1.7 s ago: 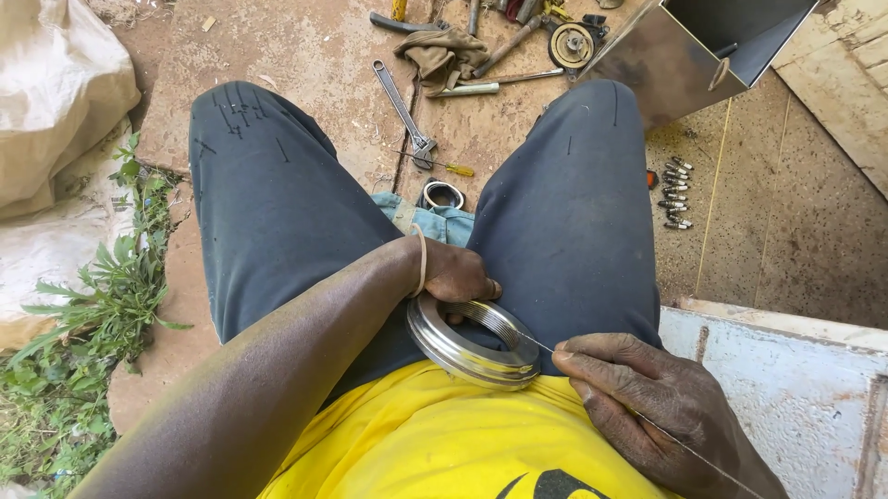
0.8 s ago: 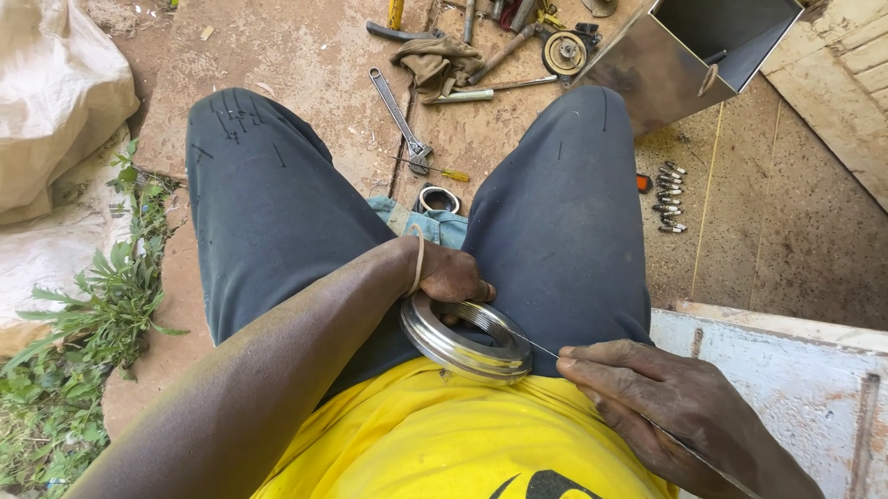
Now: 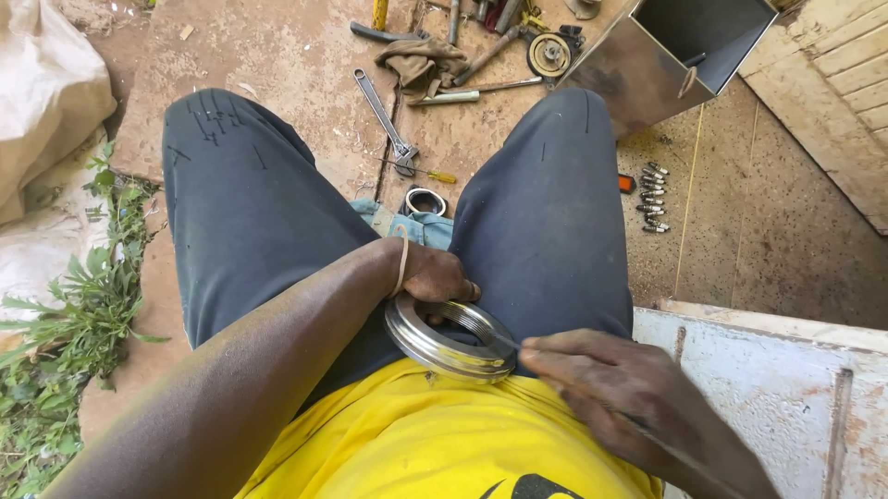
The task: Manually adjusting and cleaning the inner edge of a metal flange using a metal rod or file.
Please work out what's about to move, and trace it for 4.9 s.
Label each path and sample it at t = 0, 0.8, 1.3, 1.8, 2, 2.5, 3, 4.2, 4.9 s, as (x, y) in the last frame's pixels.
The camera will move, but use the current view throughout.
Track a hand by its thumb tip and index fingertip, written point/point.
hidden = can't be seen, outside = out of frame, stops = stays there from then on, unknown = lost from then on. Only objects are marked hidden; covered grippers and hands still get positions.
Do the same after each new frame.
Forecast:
long thin hacksaw blade: (610, 406) (598, 407) (591, 407) (587, 408) (582, 416) (592, 411) (583, 412) (567, 415) (571, 405)
right hand: (563, 383)/(523, 356) (562, 388)/(531, 359) (557, 386)/(525, 358) (558, 390)/(524, 362) (551, 401)/(516, 368) (567, 393)/(530, 368) (540, 386)/(506, 359) (536, 403)/(503, 369) (546, 390)/(505, 363)

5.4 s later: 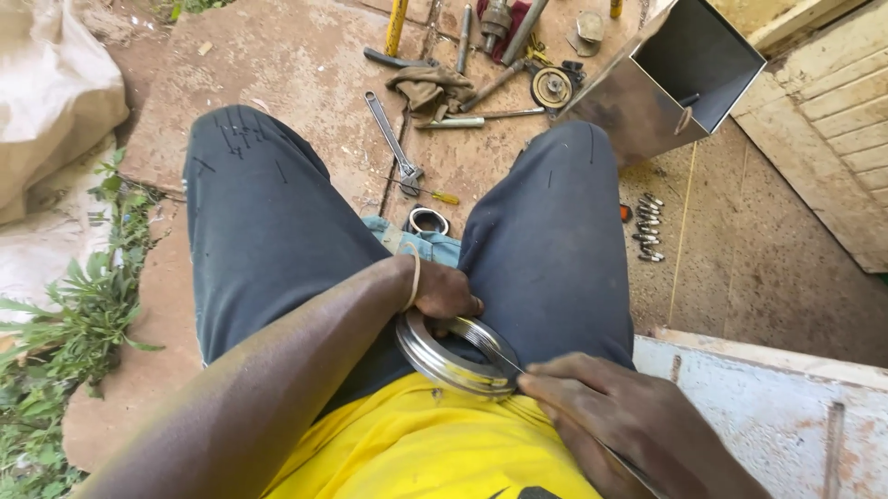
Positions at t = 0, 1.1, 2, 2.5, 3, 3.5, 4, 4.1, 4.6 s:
shiny threaded metal flange ring: (459, 353) (438, 369) (442, 355) (446, 367) (441, 358) (450, 375) (449, 370) (449, 366) (447, 361)
long thin hacksaw blade: (580, 423) (641, 397) (621, 381) (636, 402) (633, 407) (626, 408) (584, 421) (582, 421) (574, 421)
left hand: (486, 307)/(446, 336) (476, 317)/(441, 303) (469, 327)/(466, 303) (462, 333)/(404, 315) (467, 331)/(457, 316) (467, 323)/(417, 320) (455, 320)/(449, 322) (455, 320)/(444, 325) (455, 319)/(438, 320)
right hand: (556, 410)/(519, 380) (573, 375)/(561, 347) (584, 367)/(557, 343) (579, 383)/(556, 356) (576, 385)/(551, 365) (585, 398)/(553, 369) (556, 410)/(522, 381) (551, 408)/(514, 378) (530, 388)/(495, 372)

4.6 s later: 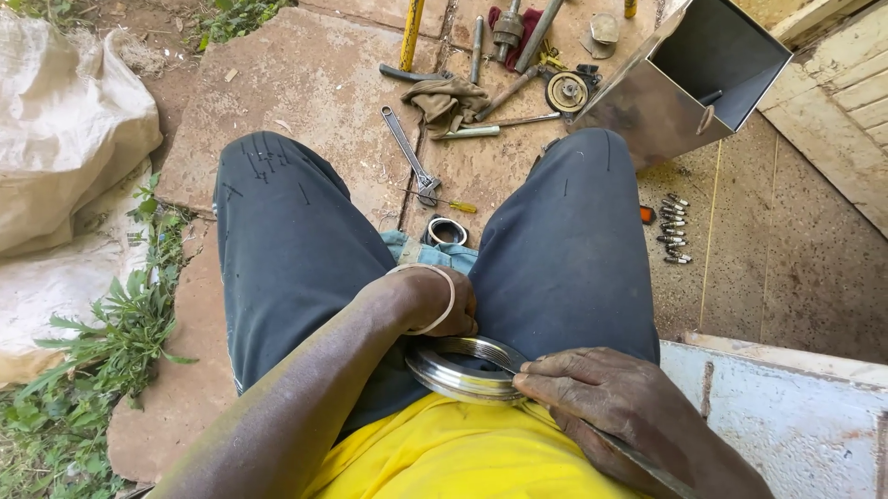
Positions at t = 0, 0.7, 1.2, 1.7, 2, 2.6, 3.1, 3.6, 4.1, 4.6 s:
shiny threaded metal flange ring: (468, 370) (462, 370) (466, 373) (466, 371) (469, 370) (469, 369) (465, 375) (462, 376) (465, 344) (463, 248)
long thin hacksaw blade: (597, 431) (594, 417) (598, 431) (601, 430) (611, 428) (637, 425) (611, 443) (688, 374) (634, 332) (539, 249)
left hand: (474, 329)/(457, 330) (474, 326)/(468, 329) (474, 325)/(470, 325) (473, 327)/(469, 322) (477, 328)/(472, 324) (475, 326)/(469, 327) (480, 323)/(463, 318) (493, 303)/(469, 306) (490, 305)/(480, 300) (403, 197)/(452, 211)
right hand: (551, 398)/(515, 382) (537, 392)/(504, 371) (571, 419)/(538, 391) (567, 409)/(528, 385) (583, 408)/(542, 384) (569, 393)/(536, 371) (571, 415)/(546, 388) (681, 373)/(645, 346) (610, 286)/(570, 303) (526, 222)/(507, 205)

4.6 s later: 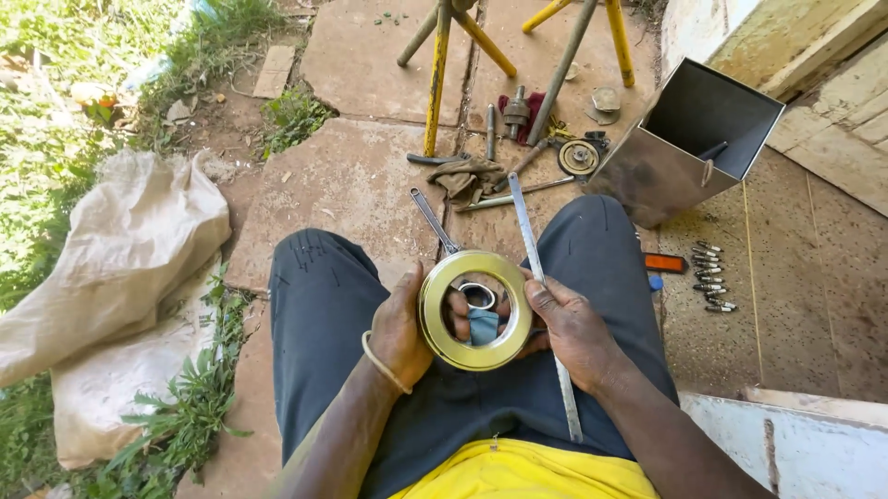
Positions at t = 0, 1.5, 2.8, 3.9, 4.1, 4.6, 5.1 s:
shiny threaded metal flange ring: (476, 310) (493, 334) (492, 377) (532, 429) (527, 404) (517, 400) (515, 402)
long thin hacksaw blade: (545, 308) (620, 330) (650, 264) (687, 301) (693, 308) (696, 318) (683, 334)
left hand: (420, 270)/(463, 279) (437, 291)/(483, 279) (488, 320)/(507, 308) (549, 450)/(559, 434) (560, 386)/(557, 378) (543, 375)/(538, 373) (542, 387)/(557, 352)
right hand: (529, 284)/(514, 270) (611, 392)/(579, 413) (521, 326)/(511, 326) (603, 338)/(617, 314) (591, 327)/(601, 317) (561, 336)/(587, 327) (557, 341)/(580, 337)

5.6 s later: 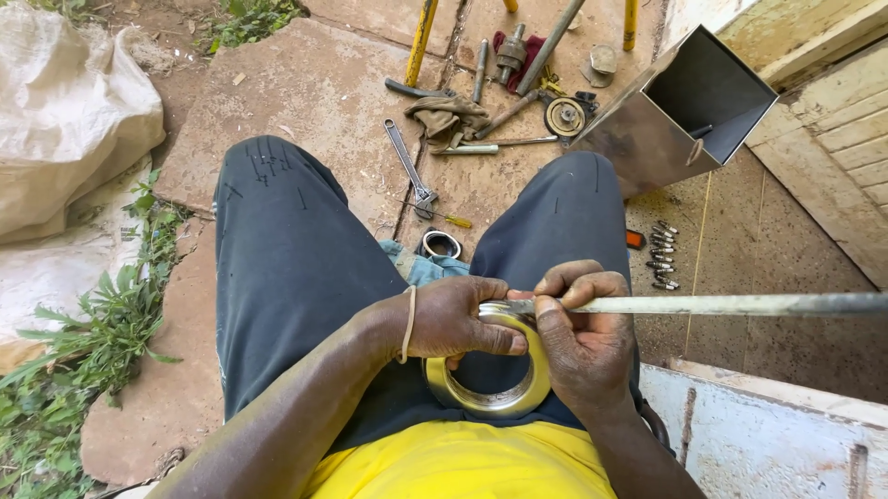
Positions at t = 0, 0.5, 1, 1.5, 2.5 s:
long thin hacksaw blade: (691, 305) (690, 304) (687, 297) (688, 292) (704, 253)

